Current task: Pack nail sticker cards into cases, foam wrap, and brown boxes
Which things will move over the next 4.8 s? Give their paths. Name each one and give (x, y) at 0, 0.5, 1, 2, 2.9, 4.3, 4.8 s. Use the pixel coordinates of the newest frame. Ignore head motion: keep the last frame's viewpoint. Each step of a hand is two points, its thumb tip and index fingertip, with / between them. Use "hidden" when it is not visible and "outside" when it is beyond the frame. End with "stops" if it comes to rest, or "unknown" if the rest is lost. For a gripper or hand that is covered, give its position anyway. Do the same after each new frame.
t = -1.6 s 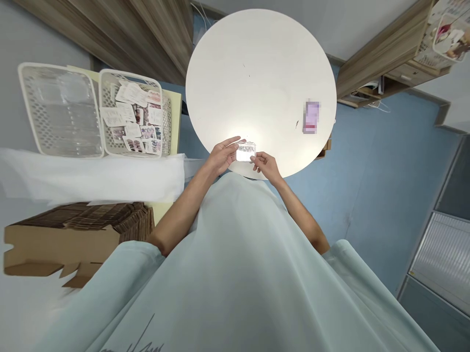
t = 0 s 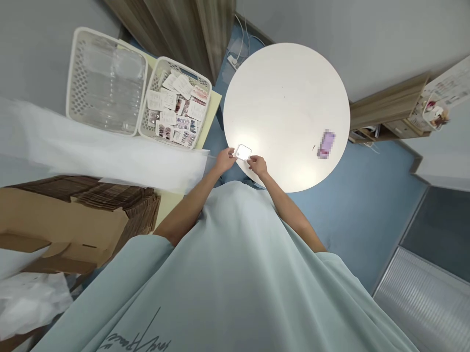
small clear plastic case of nail stickers: (243, 153) (243, 151) (243, 151) (243, 151) (243, 151) (243, 152) (256, 156)
white foam wrap sheet: (121, 156) (121, 156) (109, 146) (169, 144) (275, 147) (268, 149) (267, 150)
left hand: (238, 159)/(237, 150) (181, 170)/(179, 162) (131, 188)/(131, 180) (144, 148)/(158, 143) (282, 149)/(276, 156) (246, 162)/(245, 146) (251, 164)/(256, 151)
right hand: (248, 160)/(248, 159) (204, 163)/(203, 159) (153, 171)/(152, 162) (179, 146)/(192, 150) (271, 160)/(276, 155) (283, 151)/(283, 153) (279, 166)/(285, 162)

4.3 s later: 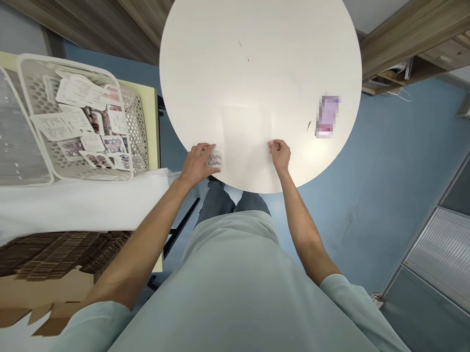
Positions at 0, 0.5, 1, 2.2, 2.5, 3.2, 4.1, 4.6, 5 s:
small clear plastic case of nail stickers: (214, 157) (231, 159) (238, 158) (239, 159) (239, 159) hidden hidden hidden hidden
white foam wrap sheet: (247, 145) (245, 147) (247, 145) (236, 143) (236, 143) (235, 140) (236, 137) (234, 130) (234, 130)
left hand: (222, 168)/(216, 147) (229, 169)/(231, 151) (236, 168)/(241, 150) (227, 159)/(227, 161) (227, 159)/(227, 161) (230, 159)/(237, 156) (231, 169)/(241, 154) (231, 149)/(230, 147) (228, 142)/(223, 137)
right hand: (269, 141)/(270, 142) (268, 162)/(276, 153) (263, 163)/(268, 153) (249, 159)/(252, 155) (243, 159)/(246, 157) (243, 157)/(248, 155) (250, 159)/(241, 151) (244, 147)/(243, 146) (243, 140)/(246, 139)

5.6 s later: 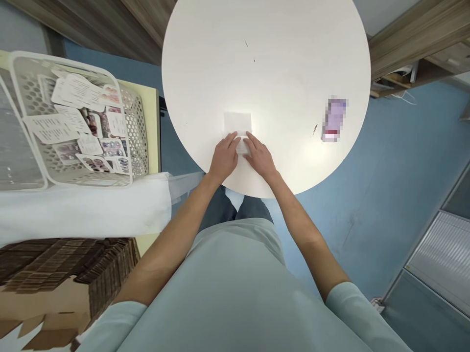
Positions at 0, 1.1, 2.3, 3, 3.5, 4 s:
white foam wrap sheet: (238, 131) (233, 141) (199, 141) stops
brown cardboard mailer box: (40, 309) (40, 309) (40, 309) (40, 309) (40, 309) (19, 312)
left hand: (239, 149)/(243, 136) (231, 146)/(226, 149) (193, 150)/(194, 145) (187, 222)/(188, 212) (106, 292)/(109, 277) (96, 292)/(102, 279)
right hand: (244, 154)/(239, 139) (243, 137)/(239, 129) (206, 149)/(210, 149) (236, 188)/(238, 185) (191, 232)/(194, 223) (113, 302)/(117, 292)

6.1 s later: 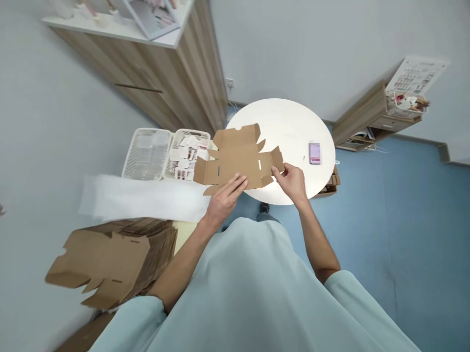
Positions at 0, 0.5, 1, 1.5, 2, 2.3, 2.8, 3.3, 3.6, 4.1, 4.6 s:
brown cardboard mailer box: (238, 161) (281, 163) (278, 166) stops
left hand: (232, 191)/(251, 181) (275, 186)/(284, 182) (266, 191)/(267, 179) (259, 185)/(261, 186) (257, 182)/(257, 170) (258, 178)/(261, 172) (263, 179)/(260, 179) (260, 181)/(260, 184) stops
right hand: (273, 167)/(277, 177) (299, 174)/(302, 179) (294, 169)/(297, 164) (279, 173)/(283, 163) (276, 190)/(282, 167) (277, 189)/(280, 168) (276, 189)/(280, 167) (276, 192)/(279, 169) (278, 189)/(280, 170) (293, 184)/(292, 187) (283, 177)/(282, 182)

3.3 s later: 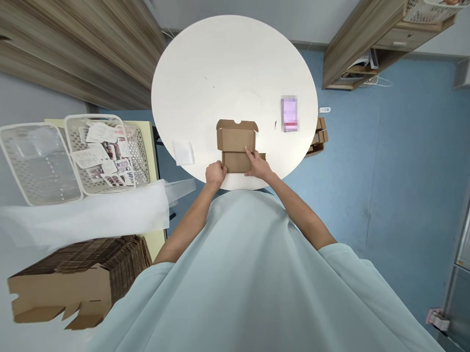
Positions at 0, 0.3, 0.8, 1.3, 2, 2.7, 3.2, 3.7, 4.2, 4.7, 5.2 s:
white foam wrap sheet: (184, 153) (184, 153) (184, 153) (184, 153) (184, 153) (182, 151) (184, 151) (211, 176) (239, 162) stops
left hand: (224, 167)/(224, 169) (224, 167)/(224, 170) (224, 167)/(224, 169) (226, 167)/(225, 169) (227, 168)/(226, 169) (193, 157)/(184, 155) (191, 158)/(176, 152) (207, 184)/(203, 176) (232, 162)/(229, 150) (233, 160)/(235, 157) (222, 158)/(211, 149)
right hand: (246, 175)/(244, 146) (246, 173)/(246, 148) (264, 164)/(264, 166) (249, 159)/(250, 163) (253, 160)/(254, 164) (256, 163)/(262, 169) (259, 166)/(262, 172) (236, 173)/(237, 166) (247, 163)/(249, 168) (246, 164)/(245, 166) (258, 153)/(261, 152)

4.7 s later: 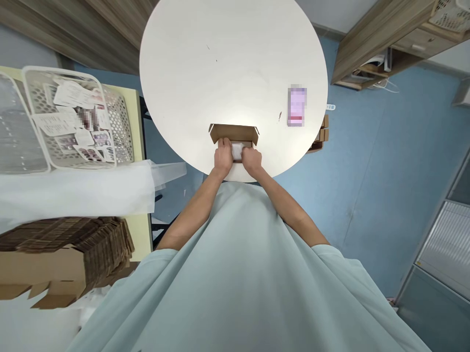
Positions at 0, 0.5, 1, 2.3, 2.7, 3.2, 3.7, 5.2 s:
brown cardboard mailer box: (235, 141) (235, 141) (236, 135) (239, 141) (240, 141) (239, 137) (239, 140) (242, 152)
left hand: (230, 149)/(233, 146) (218, 146)/(207, 134) (222, 132)/(217, 111) (223, 159)/(225, 148) (222, 155)/(224, 148) (221, 152)/(223, 145) (221, 152)/(218, 140) (228, 152)/(225, 146)
right hand: (243, 155)/(242, 157) (258, 146)/(262, 144) (250, 121)/(252, 115) (257, 161)/(253, 156) (255, 158)/(254, 155) (255, 154)/(252, 153) (255, 150)/(251, 148) (258, 149)/(257, 148)

